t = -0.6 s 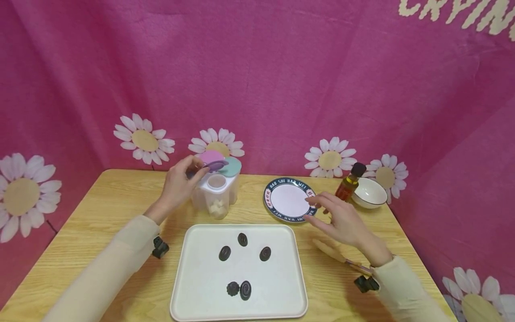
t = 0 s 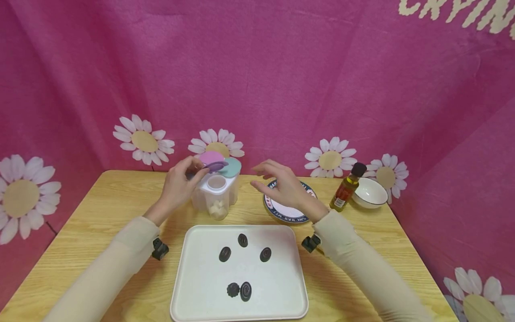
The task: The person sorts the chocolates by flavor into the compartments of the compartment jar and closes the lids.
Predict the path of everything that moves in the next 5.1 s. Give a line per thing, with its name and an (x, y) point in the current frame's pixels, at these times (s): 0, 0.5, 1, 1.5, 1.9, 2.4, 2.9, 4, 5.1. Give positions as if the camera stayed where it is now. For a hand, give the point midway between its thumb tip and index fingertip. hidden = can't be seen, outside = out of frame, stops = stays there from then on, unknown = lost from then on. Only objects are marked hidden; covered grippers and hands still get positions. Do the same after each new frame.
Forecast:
left hand: (211, 168) (211, 169) (212, 171) (216, 180) (216, 185) (217, 186) (219, 185) (224, 185) (217, 184)
right hand: (255, 178) (231, 163) (226, 167) (227, 181) (228, 187) (228, 188) (232, 177) (235, 171) (239, 181)

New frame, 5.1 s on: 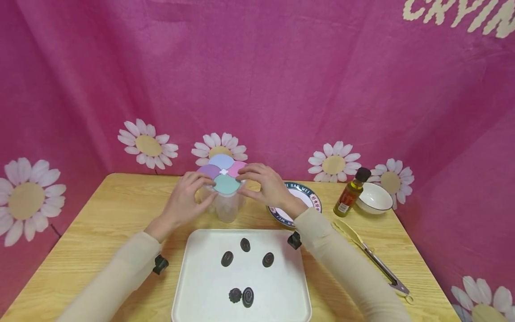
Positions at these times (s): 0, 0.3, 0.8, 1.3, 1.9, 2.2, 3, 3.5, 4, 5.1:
metal tongs with yellow tips: (370, 255) (370, 255) (370, 255) (370, 255) (370, 255) (370, 255) (370, 255) (370, 255) (370, 255) (361, 260)
left hand: (220, 188) (223, 188) (224, 187) (225, 187) (225, 184) (223, 178) (222, 169) stops
right hand: (242, 184) (239, 186) (237, 189) (237, 188) (237, 185) (240, 177) (242, 166) (279, 185) (338, 225) (366, 264)

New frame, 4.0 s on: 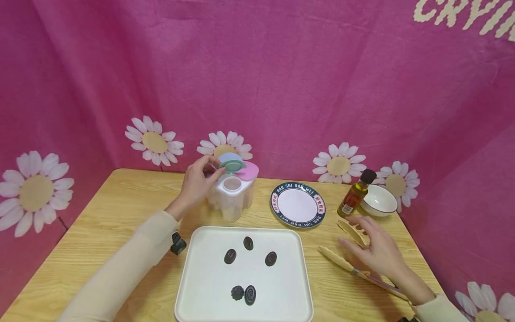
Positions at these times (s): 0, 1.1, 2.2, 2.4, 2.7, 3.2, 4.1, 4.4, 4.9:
metal tongs with yellow tips: (364, 262) (365, 263) (346, 258) (335, 263) (324, 266) (312, 267) (304, 235) (298, 208) (280, 187)
oval dark chocolate: (270, 259) (270, 259) (270, 259) (270, 259) (270, 259) (270, 259) (259, 223) (253, 196) (237, 178)
right hand: (341, 226) (368, 266) (352, 261) (343, 265) (332, 269) (322, 269) (314, 237) (308, 212) (290, 193)

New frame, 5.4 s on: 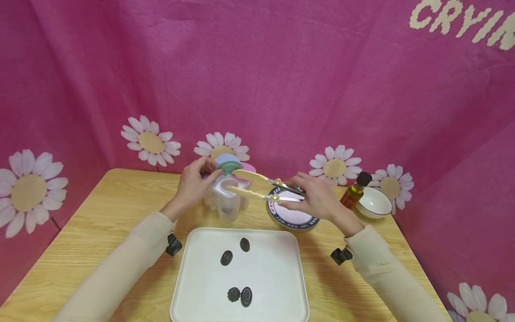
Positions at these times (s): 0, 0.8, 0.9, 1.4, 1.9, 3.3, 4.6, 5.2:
metal tongs with yellow tips: (276, 190) (290, 231) (291, 235) (286, 248) (283, 250) (277, 189) (297, 276) (293, 295)
oval dark chocolate: (232, 192) (228, 213) (228, 213) (228, 213) (228, 213) (228, 213) hidden hidden
oval dark chocolate: (245, 245) (245, 245) (245, 245) (245, 245) (243, 244) (233, 179) hidden hidden
right hand: (285, 195) (303, 231) (301, 235) (297, 249) (293, 250) (285, 193) (308, 275) (303, 292)

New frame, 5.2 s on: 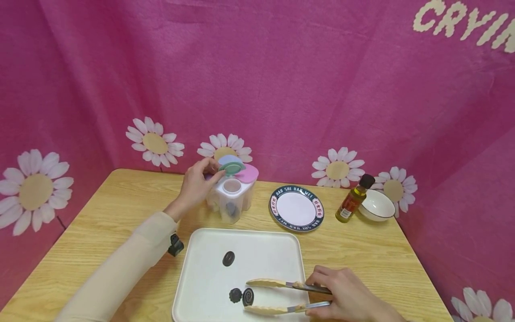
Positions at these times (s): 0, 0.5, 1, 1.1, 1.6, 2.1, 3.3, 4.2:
metal tongs with yellow tips: (295, 297) (295, 284) (297, 237) (296, 229) (285, 196) (279, 189) (274, 256) (269, 257)
oval dark chocolate: (248, 297) (250, 283) (251, 231) (250, 221) (241, 186) (235, 184) hidden hidden
right hand: (306, 294) (308, 283) (308, 238) (307, 230) (296, 200) (288, 193) (285, 253) (281, 255)

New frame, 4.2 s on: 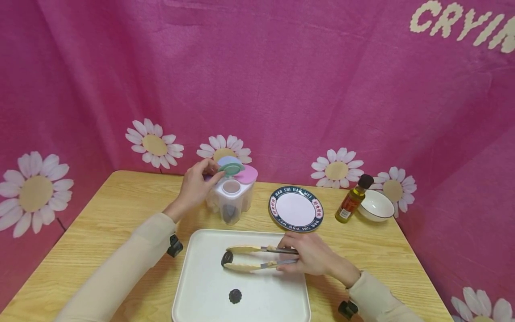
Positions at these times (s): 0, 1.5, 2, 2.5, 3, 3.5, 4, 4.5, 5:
metal tongs with yellow tips: (268, 258) (279, 191) (295, 224) (290, 267) (281, 294) (280, 293) (288, 249) (286, 202) (275, 191)
round fluted dark chocolate: (235, 296) (235, 296) (235, 296) (235, 296) (235, 296) (234, 292) (239, 242) (241, 191) (233, 181)
right hand: (281, 255) (289, 196) (306, 224) (302, 265) (294, 290) (292, 288) (299, 250) (298, 208) (286, 195)

